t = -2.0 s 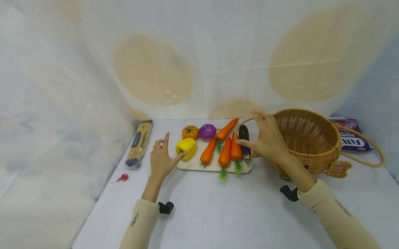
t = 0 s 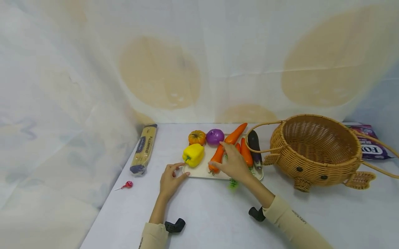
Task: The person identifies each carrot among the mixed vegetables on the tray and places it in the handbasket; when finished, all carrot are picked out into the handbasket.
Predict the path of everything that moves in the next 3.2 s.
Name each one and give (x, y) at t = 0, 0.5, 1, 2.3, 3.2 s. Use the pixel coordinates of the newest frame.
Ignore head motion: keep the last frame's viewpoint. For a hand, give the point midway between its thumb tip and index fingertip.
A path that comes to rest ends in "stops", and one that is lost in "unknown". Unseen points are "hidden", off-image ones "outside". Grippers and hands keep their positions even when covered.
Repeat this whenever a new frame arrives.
orange carrot with green top: (217, 158) (216, 158) (216, 156) (232, 152) (286, 129)
right hand: (215, 152) (216, 154) (214, 154) (238, 156) (293, 130)

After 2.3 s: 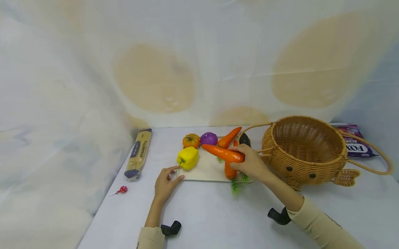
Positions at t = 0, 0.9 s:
orange carrot with green top: (224, 154) (276, 130)
right hand: (231, 157) (282, 131)

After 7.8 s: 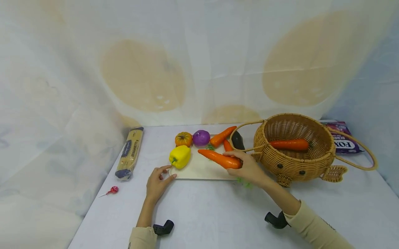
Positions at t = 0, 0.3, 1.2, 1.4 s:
orange carrot with green top: (221, 159) (221, 159) (245, 143) (252, 140)
right hand: (226, 163) (228, 161) (255, 145) (261, 141)

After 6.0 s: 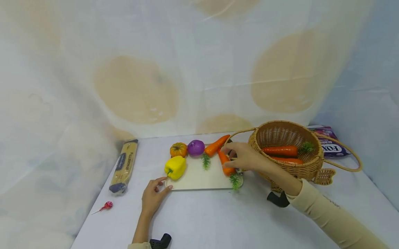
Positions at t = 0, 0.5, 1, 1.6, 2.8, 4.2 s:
orange carrot with green top: (226, 163) (226, 163) (222, 154) (218, 164) (225, 165) (260, 155)
right hand: (223, 159) (214, 171) (218, 164) (219, 170) (229, 169) (266, 157)

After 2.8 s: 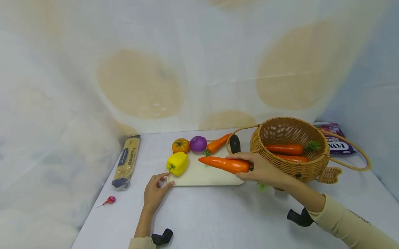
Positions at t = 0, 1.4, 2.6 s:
orange carrot with green top: (226, 164) (263, 154) (288, 132)
right hand: (231, 167) (270, 155) (294, 131)

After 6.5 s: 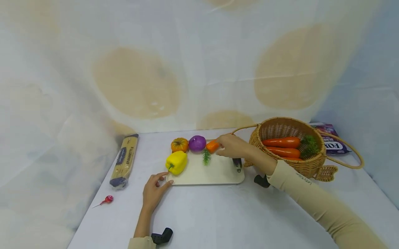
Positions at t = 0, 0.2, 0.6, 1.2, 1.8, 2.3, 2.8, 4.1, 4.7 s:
orange carrot with green top: (214, 145) (219, 141) (220, 140) (222, 147) (216, 149) (211, 154) (208, 158) (217, 158) (235, 146)
right hand: (216, 149) (210, 153) (212, 149) (210, 156) (217, 157) (214, 159) (213, 161) (224, 160) (242, 149)

